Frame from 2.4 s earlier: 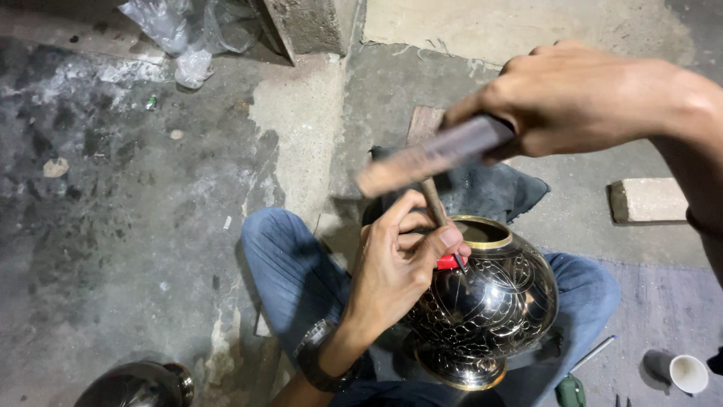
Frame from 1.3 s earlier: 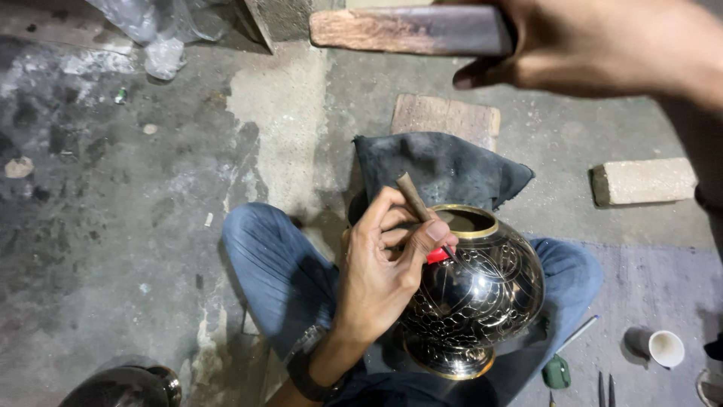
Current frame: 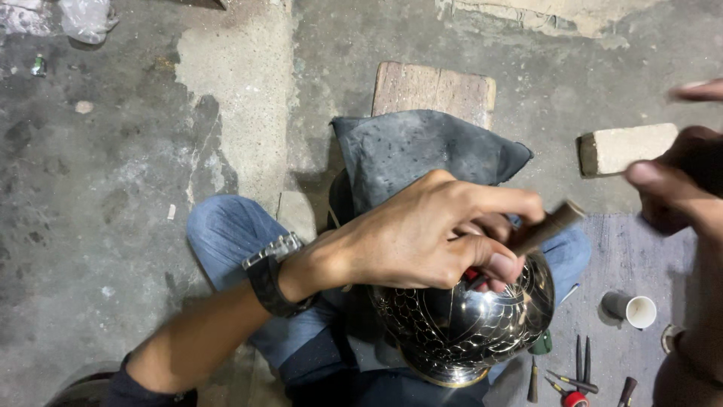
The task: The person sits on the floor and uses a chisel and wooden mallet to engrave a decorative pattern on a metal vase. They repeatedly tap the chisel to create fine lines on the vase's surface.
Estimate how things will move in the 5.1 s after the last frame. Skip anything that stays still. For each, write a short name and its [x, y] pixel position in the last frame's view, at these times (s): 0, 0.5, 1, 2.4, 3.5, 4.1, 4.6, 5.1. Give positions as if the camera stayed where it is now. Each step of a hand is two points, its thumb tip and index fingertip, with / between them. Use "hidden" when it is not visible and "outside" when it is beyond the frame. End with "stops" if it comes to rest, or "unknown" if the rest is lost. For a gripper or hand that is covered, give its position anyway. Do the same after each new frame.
wooden-handled engraving chisel: [533, 237] [567, 309] [578, 301] [421, 161] [493, 219] [513, 235] [522, 249] [526, 261]
flat wooden mallet: [689, 175] [693, 269] [697, 259] [609, 118] [689, 107] [609, 190] [645, 207] [695, 214]
left hand: [513, 266]/[530, 243] [509, 306]/[565, 318] [528, 309]/[591, 300] [440, 193]/[436, 159] [494, 245]/[499, 220] [487, 244]/[532, 219] [494, 270]/[522, 253] [498, 274]/[541, 260]
right hand: [622, 174]/[639, 189] [646, 249]/[661, 249] [655, 242]/[682, 236] [561, 182]/[570, 144] [617, 132]/[643, 95] [598, 197]/[616, 179] [618, 209]/[632, 202] [642, 224]/[656, 219]

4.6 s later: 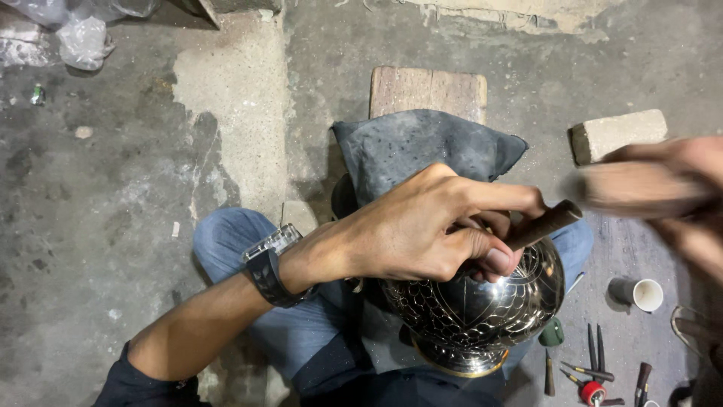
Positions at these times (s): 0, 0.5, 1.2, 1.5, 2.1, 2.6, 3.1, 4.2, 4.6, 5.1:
wooden-handled engraving chisel: [529, 234] [534, 245] [542, 267] [546, 288] [547, 338] [547, 333] [532, 305] [561, 312] [550, 284] [491, 224]
flat wooden mallet: [642, 189] [690, 192] [668, 244] [719, 270] [708, 347] outside outside [697, 328] [684, 308] [667, 155]
left hand: [503, 257]/[529, 238] [508, 261]/[548, 243] [485, 262]/[566, 253] [507, 291]/[553, 287] [497, 333]/[553, 339] [487, 313]/[546, 341] [498, 288]/[547, 313] [514, 318]/[560, 322] [505, 285]/[559, 283] [455, 230]/[492, 225]
right hand: [615, 193]/[629, 185] [640, 207]/[653, 200] [652, 232]/[665, 224] [660, 249]/[672, 241] [654, 296]/[669, 288] [655, 313]/[671, 303] [671, 316]/[684, 303] [658, 282]/[667, 264] [646, 246]/[652, 225] [599, 176]/[595, 157]

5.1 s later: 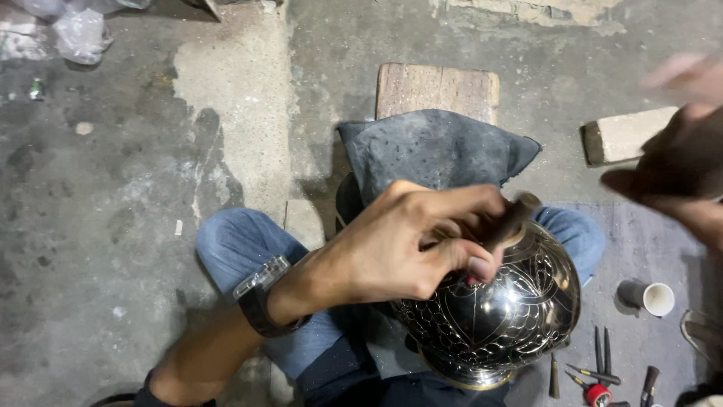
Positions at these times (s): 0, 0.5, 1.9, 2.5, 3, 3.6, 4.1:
wooden-handled engraving chisel: [503, 233] [503, 238] [448, 200] [437, 200] [436, 205] [436, 226] [419, 239]
flat wooden mallet: [687, 158] [664, 162] [679, 23] [418, 21] [393, 53] [385, 84] [368, 107]
left hand: [464, 238]/[504, 234] [460, 242]/[497, 239] [467, 210]/[457, 196] [456, 206]/[442, 193] [451, 207]/[440, 194] [459, 234]/[441, 226] [451, 250]/[426, 239]
right hand: [614, 178]/[609, 158] [603, 179]/[597, 157] [594, 90]/[620, 42] [441, 104]/outside [475, 89]/[437, 39] [479, 97]/[402, 34] [445, 114]/[404, 100]

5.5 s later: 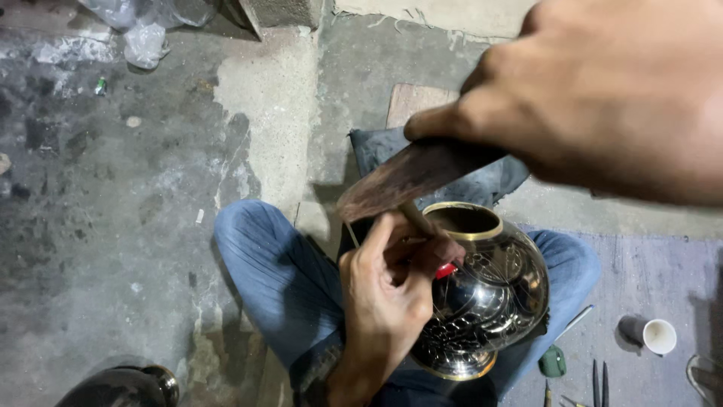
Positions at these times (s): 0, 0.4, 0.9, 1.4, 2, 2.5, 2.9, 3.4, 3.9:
wooden-handled engraving chisel: [426, 226] [426, 229] [437, 221] [431, 230] [496, 229] [532, 270] [554, 304] [528, 249] [444, 224]
flat wooden mallet: [420, 173] [402, 181] [419, 130] [397, 49] [691, 122] [627, 254] [663, 347] [677, 300] [652, 244]
left hand: [429, 249]/[437, 232] [443, 243]/[435, 238] [453, 228]/[444, 226] [450, 240]/[440, 233] [490, 239]/[503, 234] [510, 288]/[529, 266] [515, 307]/[574, 321] [525, 260]/[564, 250] [460, 241]/[459, 217]
right hand: [479, 131]/[412, 118] [489, 121]/[475, 127] [514, 128]/[454, 103] [500, 107]/[454, 43] [610, 188]/[629, 189] [610, 264]/[607, 217] [667, 302]/[640, 299] [630, 284]/[670, 268] [627, 236]/[636, 241]

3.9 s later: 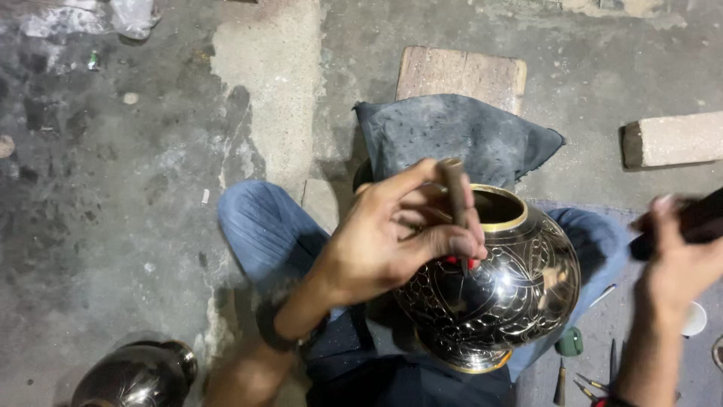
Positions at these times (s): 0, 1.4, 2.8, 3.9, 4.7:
wooden-handled engraving chisel: [459, 213] [432, 198] [416, 221] [464, 210] [496, 218]
flat wooden mallet: [689, 223] [483, 10] [389, 143] [619, 13] [566, 143]
left hand: [477, 233]/[476, 204] [448, 206]/[442, 197] [442, 230]/[428, 224] [476, 231]/[472, 212] [478, 233]/[500, 194]
right hand: [661, 213]/[671, 219] [480, 113]/[457, 37] [488, 94]/[432, 80] [547, 83]/[561, 35] [601, 158]/[592, 123]

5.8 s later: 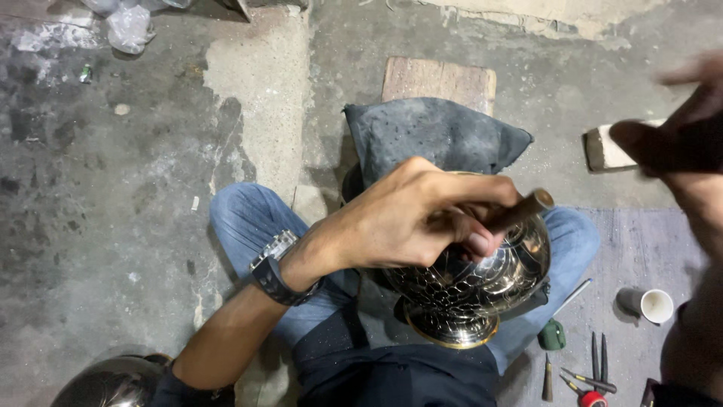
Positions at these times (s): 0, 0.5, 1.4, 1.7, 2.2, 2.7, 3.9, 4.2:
wooden-handled engraving chisel: [511, 219] [452, 192] [460, 195] [460, 194] [477, 196] [496, 205] [510, 232] [446, 190]
flat wooden mallet: [691, 133] [671, 92] [566, 48] [512, 123] [537, 134] [649, 131] [675, 165] [685, 143]
left hand: [484, 233]/[509, 220] [468, 211]/[465, 187] [459, 208]/[461, 193] [443, 207]/[462, 188] [468, 211]/[484, 176] [470, 218]/[501, 204] [481, 237]/[506, 231] [455, 209]/[465, 180]
right hand: [618, 152]/[632, 115] [602, 124]/[616, 87] [558, 98]/[582, 47] [564, 139]/[542, 90] [555, 171]/[544, 125] [555, 155]/[563, 140] [606, 176]/[606, 158] [619, 154]/[641, 124]

